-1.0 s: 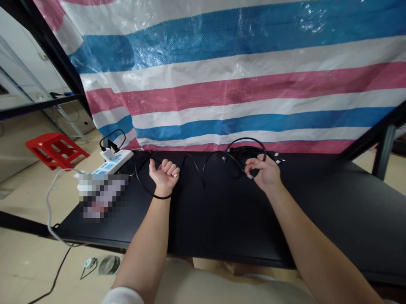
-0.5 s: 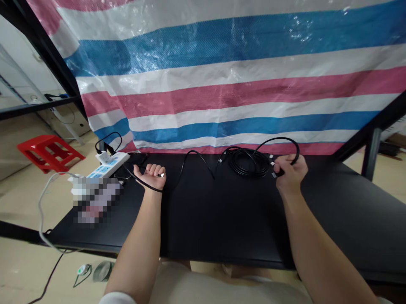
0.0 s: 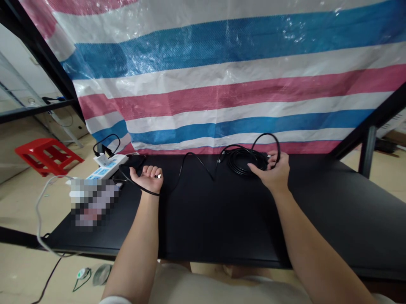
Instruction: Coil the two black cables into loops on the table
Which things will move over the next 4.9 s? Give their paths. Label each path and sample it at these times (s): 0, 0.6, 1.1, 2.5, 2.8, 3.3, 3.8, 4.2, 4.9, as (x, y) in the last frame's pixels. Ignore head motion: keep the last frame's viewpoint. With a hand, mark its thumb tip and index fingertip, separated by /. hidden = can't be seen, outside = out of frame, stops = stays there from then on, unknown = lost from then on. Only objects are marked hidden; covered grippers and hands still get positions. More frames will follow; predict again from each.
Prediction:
black cable with silver plugs: (212, 171) (213, 169) (211, 168) (214, 177) (213, 177) (217, 176) (212, 179) (211, 180) (209, 183)
left hand: (126, 164)/(142, 175) (170, 156)/(172, 167) (187, 164)/(181, 172) (196, 161)/(196, 172) (196, 162)/(193, 173) (206, 174)/(199, 175) (195, 176)/(196, 174) (191, 173)/(195, 171) (193, 175)/(192, 171)
right hand: (247, 163)/(266, 156) (251, 155)/(246, 168) (213, 184)/(229, 178) (239, 163)/(229, 178) (234, 166)/(229, 178) (230, 159)/(232, 170) (217, 172)/(221, 170) (218, 175)/(220, 179) (217, 177)/(219, 179)

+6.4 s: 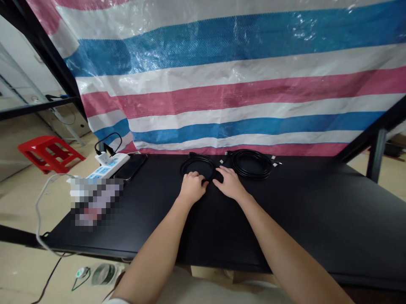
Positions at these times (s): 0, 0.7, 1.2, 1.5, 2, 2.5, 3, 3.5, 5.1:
black cable with silver plugs: hidden hidden hidden hidden (251, 163) (252, 158) (246, 158) (229, 158) (223, 158)
left hand: (205, 182)/(205, 180) (208, 172)/(204, 171) (211, 169)/(205, 169) (212, 173)/(203, 168) (193, 171)/(189, 168) (190, 169)/(188, 166) (222, 176)/(221, 173) (167, 151)/(173, 166) (167, 159)/(170, 165)
right hand: (214, 180)/(213, 169) (215, 180)/(213, 170) (215, 180)/(213, 171) (218, 175)/(216, 171) (257, 165)/(258, 166) (265, 158)/(267, 161) (265, 167)/(273, 168) (286, 162)/(287, 157) (262, 151)/(270, 153)

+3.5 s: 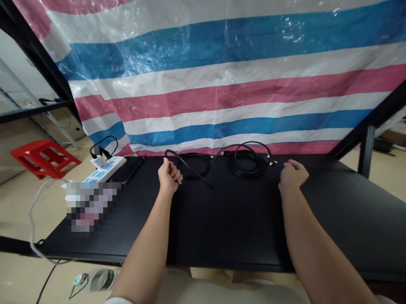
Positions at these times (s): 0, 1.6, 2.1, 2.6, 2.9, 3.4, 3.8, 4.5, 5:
black cable with silver plugs: (225, 159) (220, 159) (216, 166) (221, 162) (218, 162) (219, 157) (214, 159) (215, 165) (220, 170)
left hand: (164, 153)/(170, 168) (163, 162)/(166, 167) (158, 161)/(163, 166) (154, 159)/(160, 166) (151, 161)/(157, 166) (157, 159)/(163, 165) (171, 155)/(175, 166) (186, 158)/(185, 168) (199, 164)/(201, 174)
right hand: (281, 161)/(282, 156) (258, 150)/(265, 153) (283, 142)/(276, 156) (237, 167)/(258, 154) (244, 161)/(261, 155) (254, 152)/(257, 158) (229, 166)/(241, 167) (243, 152)/(245, 169) (248, 153)/(235, 173)

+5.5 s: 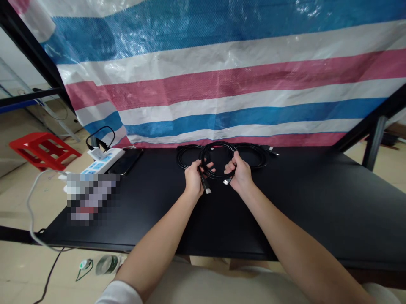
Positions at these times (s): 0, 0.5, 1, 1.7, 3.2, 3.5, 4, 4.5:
black cable with silver plugs: (218, 161) (219, 163) (217, 166) (221, 159) (214, 168) stops
left hand: (200, 159)/(203, 162) (197, 151)/(196, 166) (165, 144)/(173, 154) (199, 153)/(202, 173) (207, 164)/(197, 167) (207, 171)/(200, 166) (207, 163)/(205, 157) (205, 161)/(207, 158)
right hand: (232, 146)/(235, 163) (229, 149)/(240, 165) (222, 163)/(235, 167) (241, 142)/(240, 162) (222, 161)/(228, 166) (220, 166)/(225, 166) (219, 160)/(228, 168) (222, 159)/(226, 163)

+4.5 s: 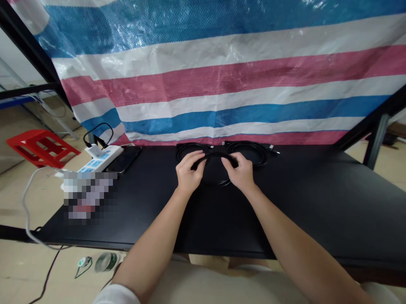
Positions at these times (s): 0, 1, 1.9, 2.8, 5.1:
black cable with silver plugs: (215, 167) (217, 168) (208, 165) (190, 154) (194, 154)
left hand: (204, 159)/(206, 156) (201, 163)/(213, 150) (202, 155)/(192, 163) (184, 160)/(183, 153) (186, 160)/(184, 151)
right hand: (222, 157)/(226, 161) (222, 159)/(224, 163) (220, 160)/(220, 158) (201, 149)/(202, 149) (268, 145)/(268, 145)

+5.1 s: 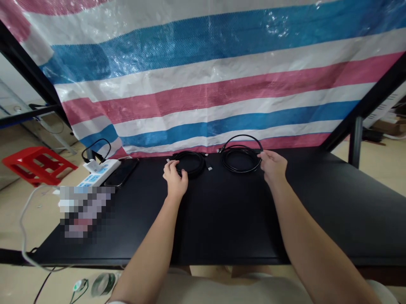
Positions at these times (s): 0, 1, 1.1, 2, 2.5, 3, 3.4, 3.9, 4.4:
black cable with silver plugs: (242, 152) (222, 155) (217, 156) (212, 176) (213, 167) (214, 161) (215, 159) (221, 157) (213, 169)
left hand: (182, 170)/(180, 162) (163, 159)/(168, 176) (154, 160)/(162, 177) (156, 163)/(160, 176) (147, 167)/(153, 175) (150, 163)/(156, 175) (164, 158)/(168, 174) (180, 159)/(181, 169) (186, 159)/(184, 178)
right hand: (258, 151)/(258, 152) (280, 148)/(274, 152) unknown

